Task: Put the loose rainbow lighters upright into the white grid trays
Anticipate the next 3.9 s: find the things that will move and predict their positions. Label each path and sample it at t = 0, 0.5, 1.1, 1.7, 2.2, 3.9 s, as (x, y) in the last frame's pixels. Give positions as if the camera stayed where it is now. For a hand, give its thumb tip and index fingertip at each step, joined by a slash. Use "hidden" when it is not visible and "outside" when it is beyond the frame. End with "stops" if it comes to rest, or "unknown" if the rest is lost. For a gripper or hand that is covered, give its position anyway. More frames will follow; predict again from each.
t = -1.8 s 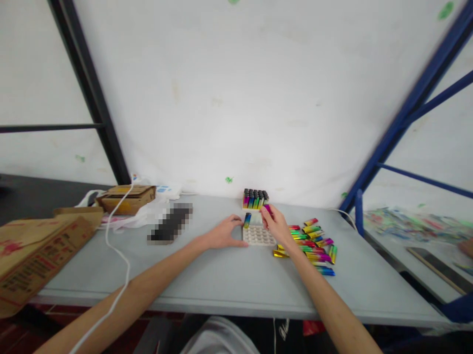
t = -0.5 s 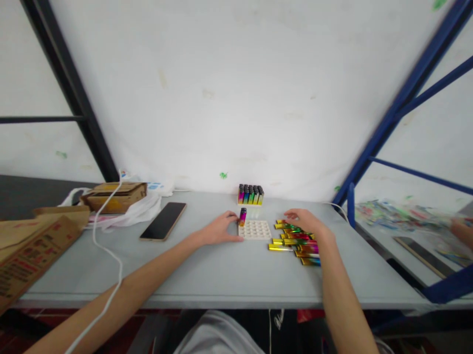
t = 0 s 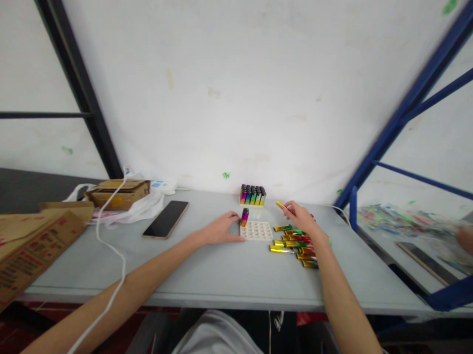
red and gold lighter: (283, 207) (264, 213) (261, 217) (259, 214) (252, 220) (245, 221)
red and gold lighter: (306, 217) (306, 217) (306, 217) (306, 217) (306, 217) (295, 207)
left hand: (245, 241)/(244, 223) (246, 241)/(244, 223) (246, 241)/(245, 222) (246, 241)/(245, 223) (245, 242)/(245, 223) (227, 216)/(240, 205)
right hand: (282, 210)/(282, 211) (263, 205)/(259, 214) (250, 211)/(259, 224) (254, 209)/(255, 218) (247, 220)/(255, 227) (297, 212)/(296, 202)

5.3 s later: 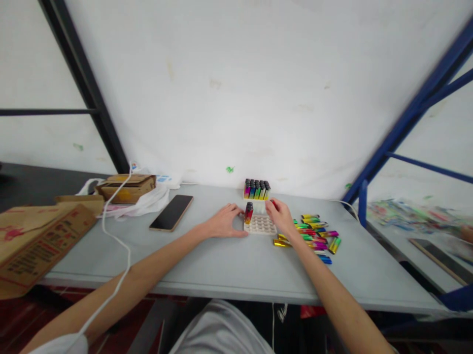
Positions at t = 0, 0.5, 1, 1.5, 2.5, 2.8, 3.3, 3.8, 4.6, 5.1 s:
red and gold lighter: (274, 206) (257, 217) (248, 221) (248, 220) (248, 220) (248, 220) (248, 220) (248, 220) hidden hidden
green and gold lighter: hidden hidden hidden (289, 219) (272, 207) (275, 209) (271, 209) (271, 209) (248, 224) hidden
left hand: (247, 235)/(245, 218) (249, 235)/(245, 219) (249, 235)/(245, 220) (249, 235)/(246, 218) (249, 235)/(246, 218) (249, 235)/(247, 218) (249, 235)/(246, 218) (249, 235)/(247, 218) (249, 235)/(246, 220) (236, 214)/(235, 216)
right hand: (265, 201)/(268, 211) (254, 211)/(261, 220) (248, 219)/(255, 224) (285, 224)/(283, 220) (268, 200)/(268, 211) (266, 204)/(272, 216) (262, 204)/(267, 215) (262, 205)/(268, 214) (245, 225)/(253, 230) (221, 230)/(222, 230)

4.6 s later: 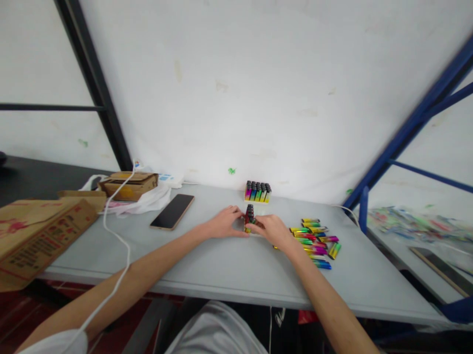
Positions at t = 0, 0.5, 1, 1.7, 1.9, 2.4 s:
left hand: (249, 237)/(246, 222) (236, 215)/(236, 217) unknown
right hand: (246, 226)/(254, 232) (222, 230)/(223, 231) (226, 225)/(225, 227) (329, 134)/(330, 138) (360, 128)/(361, 131) (346, 152)/(347, 153)

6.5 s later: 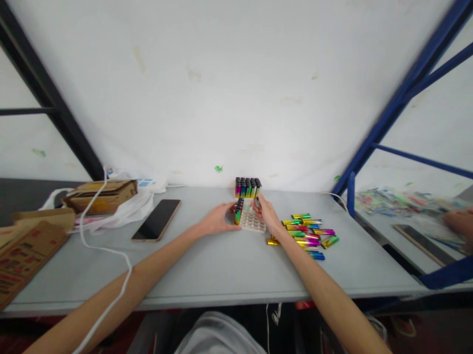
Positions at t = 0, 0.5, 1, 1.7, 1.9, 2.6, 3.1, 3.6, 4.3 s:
gold rainbow lighter: (258, 204) (247, 206) (245, 208) (241, 206) stops
green and gold lighter: (301, 215) (301, 215) (301, 215) (299, 214) (297, 206) (259, 202) (257, 205) (253, 205) (254, 205)
right hand: (257, 193)/(252, 207) (247, 204)/(248, 200) (255, 206)/(252, 202) (298, 216)/(297, 217) (292, 209)/(296, 209) (256, 193)/(254, 199) (250, 199)/(256, 212) (246, 200)/(250, 210) (248, 201)/(250, 208)

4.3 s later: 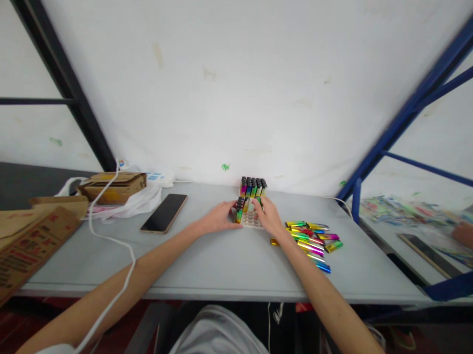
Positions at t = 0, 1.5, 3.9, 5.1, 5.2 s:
green and gold lighter: (260, 204) (246, 208) hidden hidden hidden
green rainbow lighter: hidden hidden (263, 202) (245, 209) (247, 208)
right hand: (254, 199)/(255, 207) (251, 208)/(255, 213) (255, 199)/(252, 207) (259, 205)/(260, 203) (273, 206)/(273, 202)

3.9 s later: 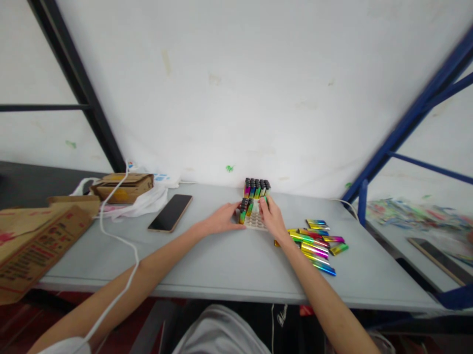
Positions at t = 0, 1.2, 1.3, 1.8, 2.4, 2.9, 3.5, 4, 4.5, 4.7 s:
green rainbow lighter: (267, 203) (249, 210) stops
blue and gold lighter: (316, 222) (316, 222) (316, 222) (316, 222) (316, 222) (305, 210) (275, 196) (269, 207) (266, 207) (260, 211)
green and gold lighter: (339, 249) (339, 249) (339, 249) (337, 243) (327, 239) stops
purple rainbow lighter: (334, 239) (334, 239) (334, 239) (328, 231) hidden hidden (321, 230) stops
right hand: (259, 200)/(256, 208) (263, 206)/(264, 204) (277, 207)/(277, 203) (294, 235)/(292, 223) (313, 214)/(308, 206) (304, 208)/(302, 210) (278, 189)/(275, 197) (264, 201)/(268, 215) (262, 202)/(261, 210) (257, 206)/(260, 214)

